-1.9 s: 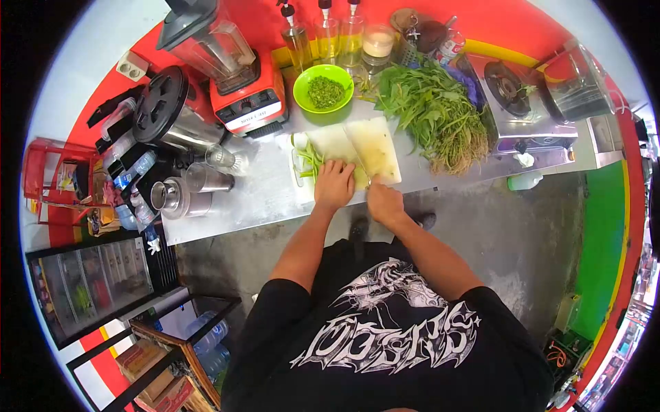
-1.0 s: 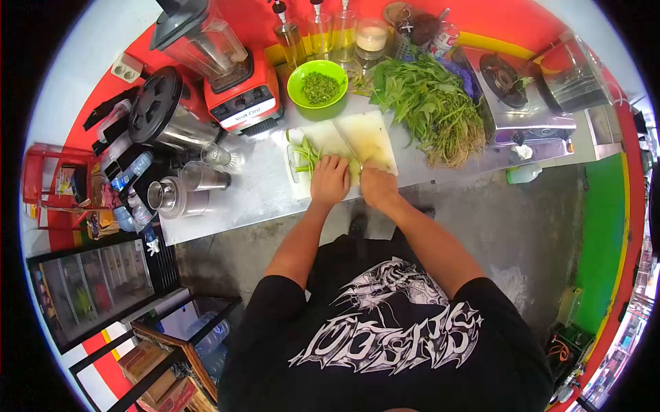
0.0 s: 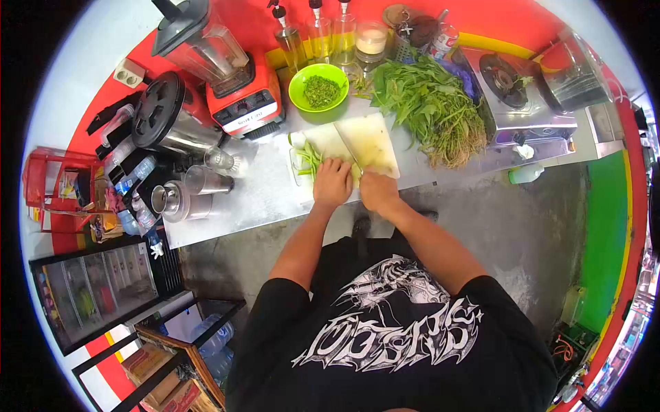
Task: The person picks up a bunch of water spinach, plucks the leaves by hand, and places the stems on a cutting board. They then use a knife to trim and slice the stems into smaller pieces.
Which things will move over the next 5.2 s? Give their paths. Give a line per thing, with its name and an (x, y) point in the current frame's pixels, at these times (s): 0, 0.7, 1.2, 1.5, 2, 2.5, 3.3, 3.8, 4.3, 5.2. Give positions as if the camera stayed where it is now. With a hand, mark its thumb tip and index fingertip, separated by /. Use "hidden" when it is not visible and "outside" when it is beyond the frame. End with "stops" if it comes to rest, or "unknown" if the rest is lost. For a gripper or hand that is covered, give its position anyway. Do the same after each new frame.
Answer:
kitchen knife: (352, 153) (348, 151) (349, 154) (348, 153) (349, 156) (348, 153) (370, 153) (363, 155) (357, 156) (353, 152)
right hand: (368, 183)/(370, 176) (366, 182)/(368, 175) (369, 188)/(371, 179) (368, 184)/(369, 175) (367, 188)/(370, 182) (363, 182)/(366, 176) (382, 180)/(391, 173) (372, 182)/(381, 177) (367, 185)/(374, 181) (365, 183)/(372, 176)

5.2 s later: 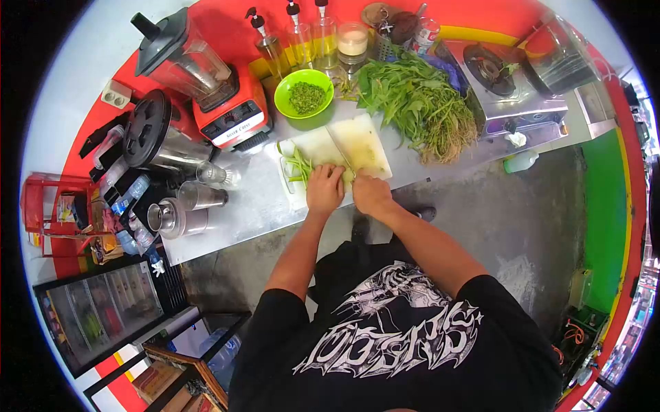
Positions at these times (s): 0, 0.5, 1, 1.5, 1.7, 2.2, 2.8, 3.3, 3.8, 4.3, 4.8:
kitchen knife: (343, 156) (344, 158) (343, 159) (340, 156) (341, 159) (339, 157) (339, 158) (337, 159) (337, 159) (368, 154) (357, 155)
green water spinach stems: (310, 169) (310, 169) (309, 169) (309, 169) (309, 169) (307, 169) (307, 168) (308, 169) (308, 169) (310, 169) (346, 169)
left hand: (340, 175)/(343, 167) (340, 175)/(343, 166) (340, 174)/(342, 166) (340, 174)/(341, 165) (339, 173)/(340, 166) (339, 172)/(339, 165) (339, 171)/(338, 166) (340, 171)/(338, 166) (340, 172)/(337, 169) (342, 172)/(339, 169) (351, 168)/(350, 165)
right hand: (357, 186)/(364, 178) (361, 187)/(366, 180) (363, 191)/(366, 183) (357, 184)/(362, 178) (358, 188)/(363, 183) (356, 185)/(361, 180) (359, 188)/(361, 181) (358, 190)/(361, 183) (354, 190)/(358, 182) (378, 181)/(387, 177) (369, 183)/(377, 178)

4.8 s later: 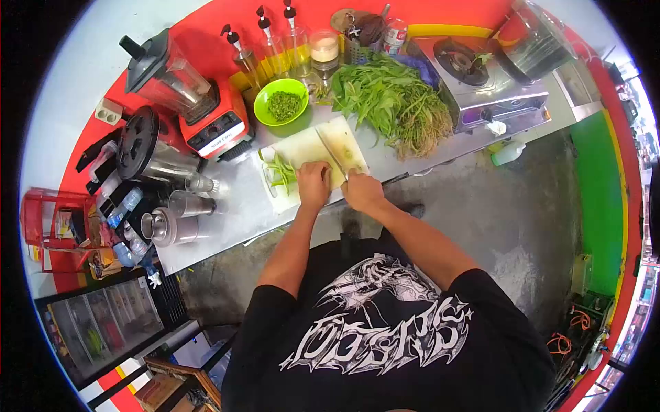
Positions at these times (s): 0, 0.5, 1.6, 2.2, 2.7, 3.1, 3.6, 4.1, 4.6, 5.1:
kitchen knife: (333, 156) (330, 162) (324, 160) (325, 162) (329, 159) (327, 167) (343, 163) (346, 163) (354, 159) (354, 161)
green water spinach stems: (324, 170) (324, 175) (323, 175) (323, 175) (318, 173) (282, 179) (282, 186) (298, 170) (318, 166) (324, 169)
left hand: (329, 168)/(327, 166) (327, 171)/(326, 166) (326, 171)/(324, 167) (324, 171)/(323, 169) (320, 173)/(319, 168) (286, 180)/(279, 172) (285, 190)/(280, 190) (302, 169)/(301, 165) (320, 173)/(319, 160) (324, 174)/(324, 166)
right hand: (347, 181)/(354, 176) (345, 190)/(351, 184) (345, 187)/(348, 180) (345, 191)/(348, 182) (339, 182)/(347, 176) (342, 189)/(347, 179) (355, 184)/(365, 180) (362, 184)/(369, 184) (369, 182)/(375, 187) (369, 184)/(375, 182)

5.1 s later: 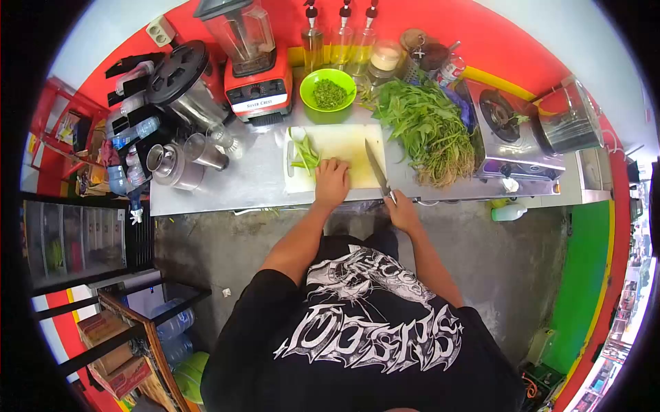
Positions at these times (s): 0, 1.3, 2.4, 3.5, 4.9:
kitchen knife: (377, 170) (361, 163) (359, 162) (357, 159) (351, 164)
right hand: (384, 196)/(390, 196) (370, 195)/(378, 187) (363, 186)/(373, 184) (361, 183)/(371, 179) (361, 190)/(368, 187)

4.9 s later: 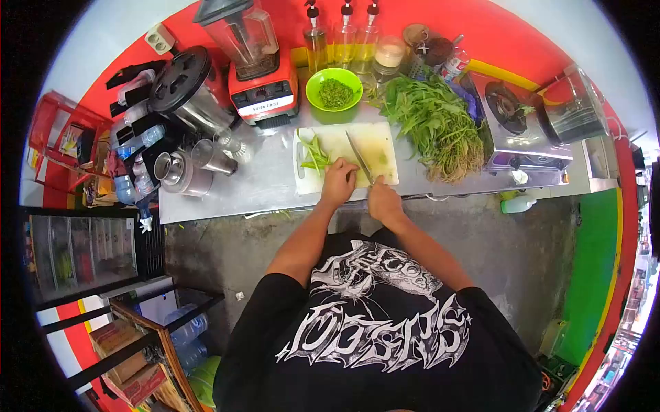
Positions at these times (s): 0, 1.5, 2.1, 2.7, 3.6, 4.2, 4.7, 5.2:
green water spinach stems: (358, 169) (355, 173) (356, 171) (335, 162) (339, 166) (346, 166) (350, 169) (351, 170)
left hand: (354, 170)/(357, 167) (352, 169)/(353, 162) (360, 171)/(360, 163) (356, 172)/(356, 166) (345, 172)/(344, 167) (344, 176)/(350, 167) stops

